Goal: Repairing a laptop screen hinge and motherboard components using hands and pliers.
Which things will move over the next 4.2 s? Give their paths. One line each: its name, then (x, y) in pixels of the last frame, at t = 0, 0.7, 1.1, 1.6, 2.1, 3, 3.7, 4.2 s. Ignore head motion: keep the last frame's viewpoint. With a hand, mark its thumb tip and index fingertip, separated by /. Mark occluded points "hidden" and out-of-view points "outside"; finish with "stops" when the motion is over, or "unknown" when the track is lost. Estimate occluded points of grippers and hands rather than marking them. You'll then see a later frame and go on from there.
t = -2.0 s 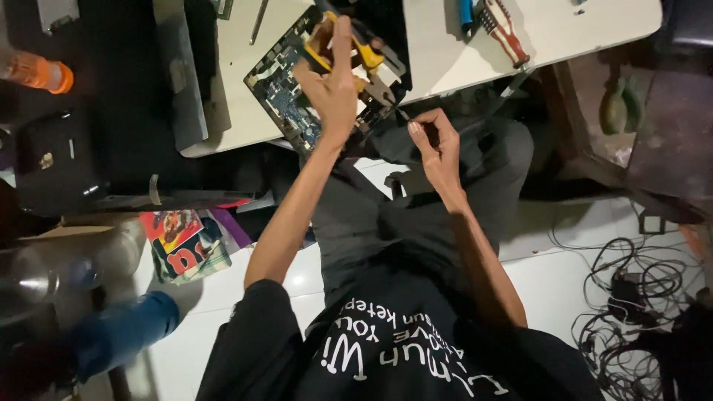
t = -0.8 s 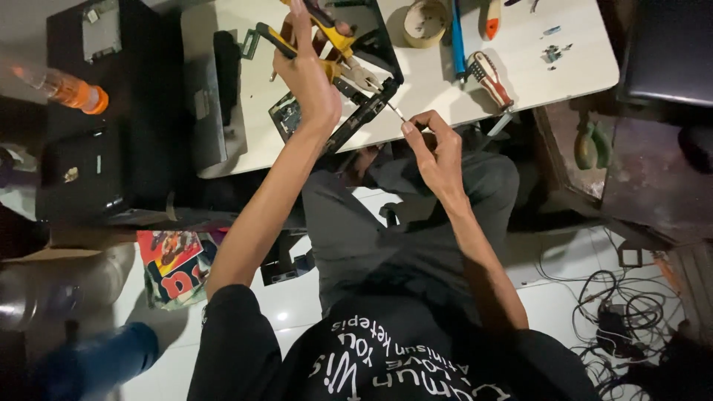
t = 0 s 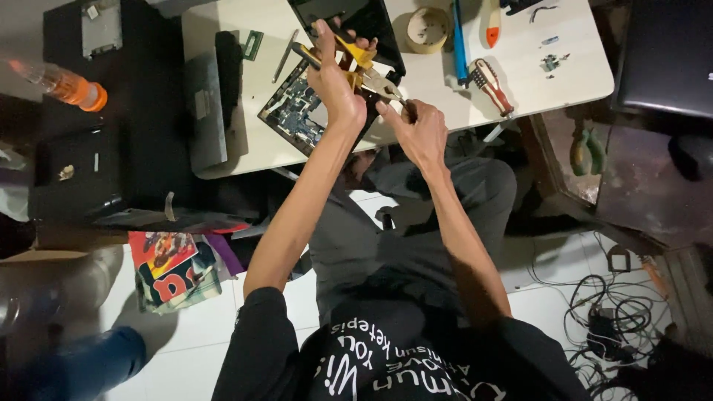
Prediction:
yellow-handled pliers: (356, 65) (335, 76) (354, 88) (376, 96) (387, 105) (407, 118) (410, 119) (413, 120)
opened laptop with exposed motherboard: (336, 78) (349, 90) (364, 105) (378, 109) (379, 112) (382, 116) stops
small thin screwdriver: (405, 110) (419, 114) (434, 134) (447, 147) (452, 152) (439, 166) (444, 168) (447, 169)
left hand: (321, 30)/(340, 27) (296, 45)/(314, 32) (318, 59)/(335, 40) (349, 63)/(363, 43) (364, 73)/(379, 57) (392, 88)/(397, 95) (392, 90)/(400, 94) (404, 90)/(410, 90)
right hand: (381, 107)/(408, 131) (399, 109)/(415, 136) (414, 132)/(437, 156) (429, 145)/(446, 169) (436, 150)/(445, 164) (422, 163)/(440, 181) (433, 167)/(430, 174) (440, 170)/(431, 169)

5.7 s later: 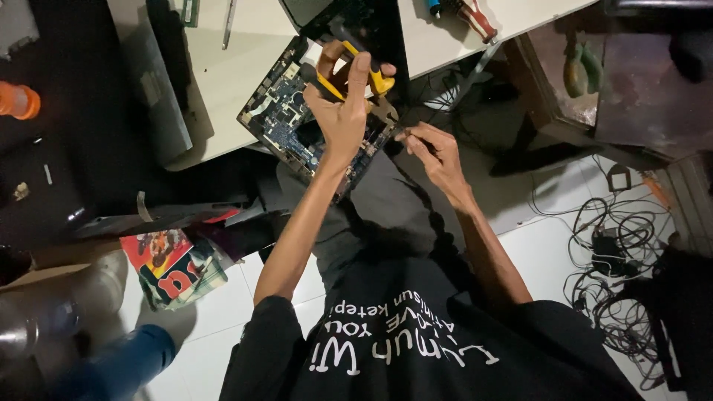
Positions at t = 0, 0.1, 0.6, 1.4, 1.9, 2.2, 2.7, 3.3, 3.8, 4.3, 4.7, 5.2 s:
left hand: (368, 64)/(363, 48) (371, 65)/(360, 43) (367, 65)/(363, 52) (371, 65)/(374, 52) (369, 62)/(374, 58) (374, 61)/(375, 56) (361, 64)/(359, 55) (361, 67)/(368, 69) (362, 65)/(364, 54) (372, 69)/(374, 71) (376, 78)/(375, 77) (383, 77)/(385, 79)
right hand: (408, 139)/(398, 139) (408, 139)/(397, 139) (409, 144)/(395, 140) (414, 138)/(406, 133) (411, 140)/(400, 141) (411, 140)/(401, 138) (415, 136)/(411, 149) (417, 140)/(404, 148) (416, 137)/(403, 146) (413, 143)/(401, 151) (411, 146)/(405, 156) (410, 148)/(398, 159)

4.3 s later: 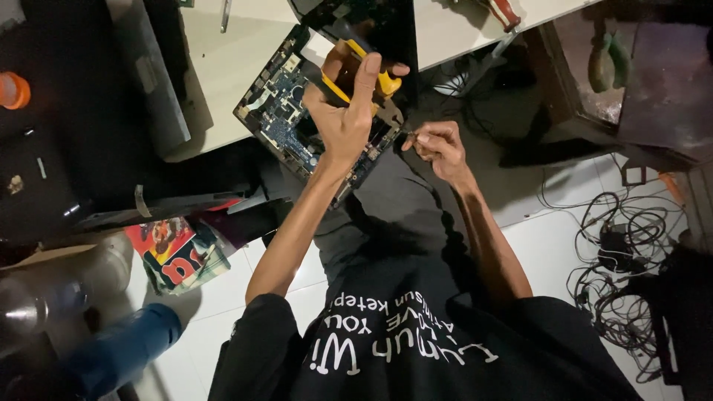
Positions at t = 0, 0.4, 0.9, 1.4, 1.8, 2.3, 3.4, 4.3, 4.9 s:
left hand: (378, 64)/(381, 65) (384, 73)/(383, 72) (391, 72)/(393, 74) (395, 73)/(396, 65) (392, 77)/(392, 63) (386, 73)/(391, 68) (377, 82)/(380, 87) (385, 77)/(387, 63) (386, 77)/(385, 71)
right hand: (423, 137)/(410, 146) (421, 140)/(414, 151) (419, 143)/(407, 154) (420, 144)/(408, 154) (419, 146)/(408, 151) stops

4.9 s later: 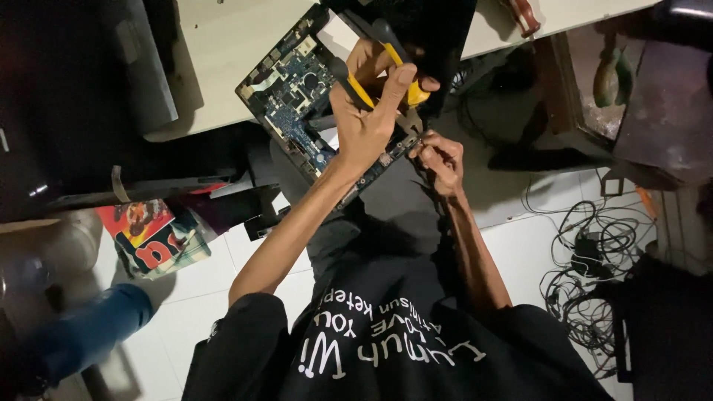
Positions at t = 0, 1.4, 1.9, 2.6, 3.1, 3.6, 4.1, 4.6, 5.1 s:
yellow-handled pliers: (402, 101) (389, 95) (396, 98) (398, 98) (401, 100) (401, 102) (399, 97) stops
left hand: (413, 74)/(411, 67) (388, 64)/(386, 53) (406, 75)/(403, 53) (419, 80)/(410, 63) (425, 79)/(417, 68) (424, 78)/(417, 66) (417, 76)/(411, 59) (420, 80)/(412, 55) (410, 76)/(402, 54)
right hand: (425, 150)/(418, 150) (428, 147)/(420, 149) (427, 147)/(418, 146) (425, 149)/(417, 151) (421, 149)/(412, 153) (424, 149)/(413, 150) (422, 149)/(410, 152) (417, 152)/(410, 146) (416, 147)/(410, 138)

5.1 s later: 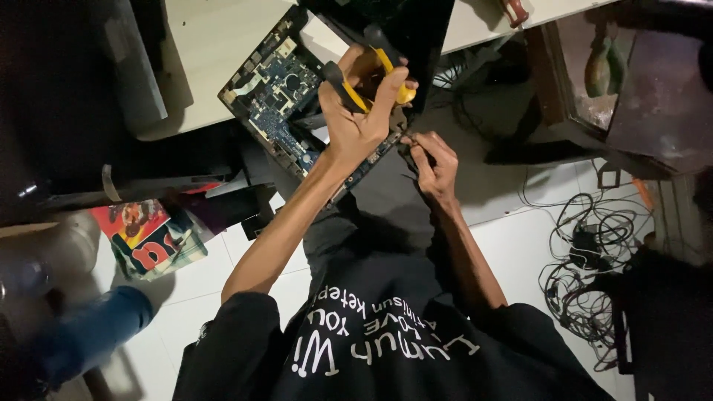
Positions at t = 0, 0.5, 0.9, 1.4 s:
left hand: (405, 78)/(397, 56) (408, 79)/(400, 71) (411, 83)/(404, 64) (411, 84)/(403, 63)

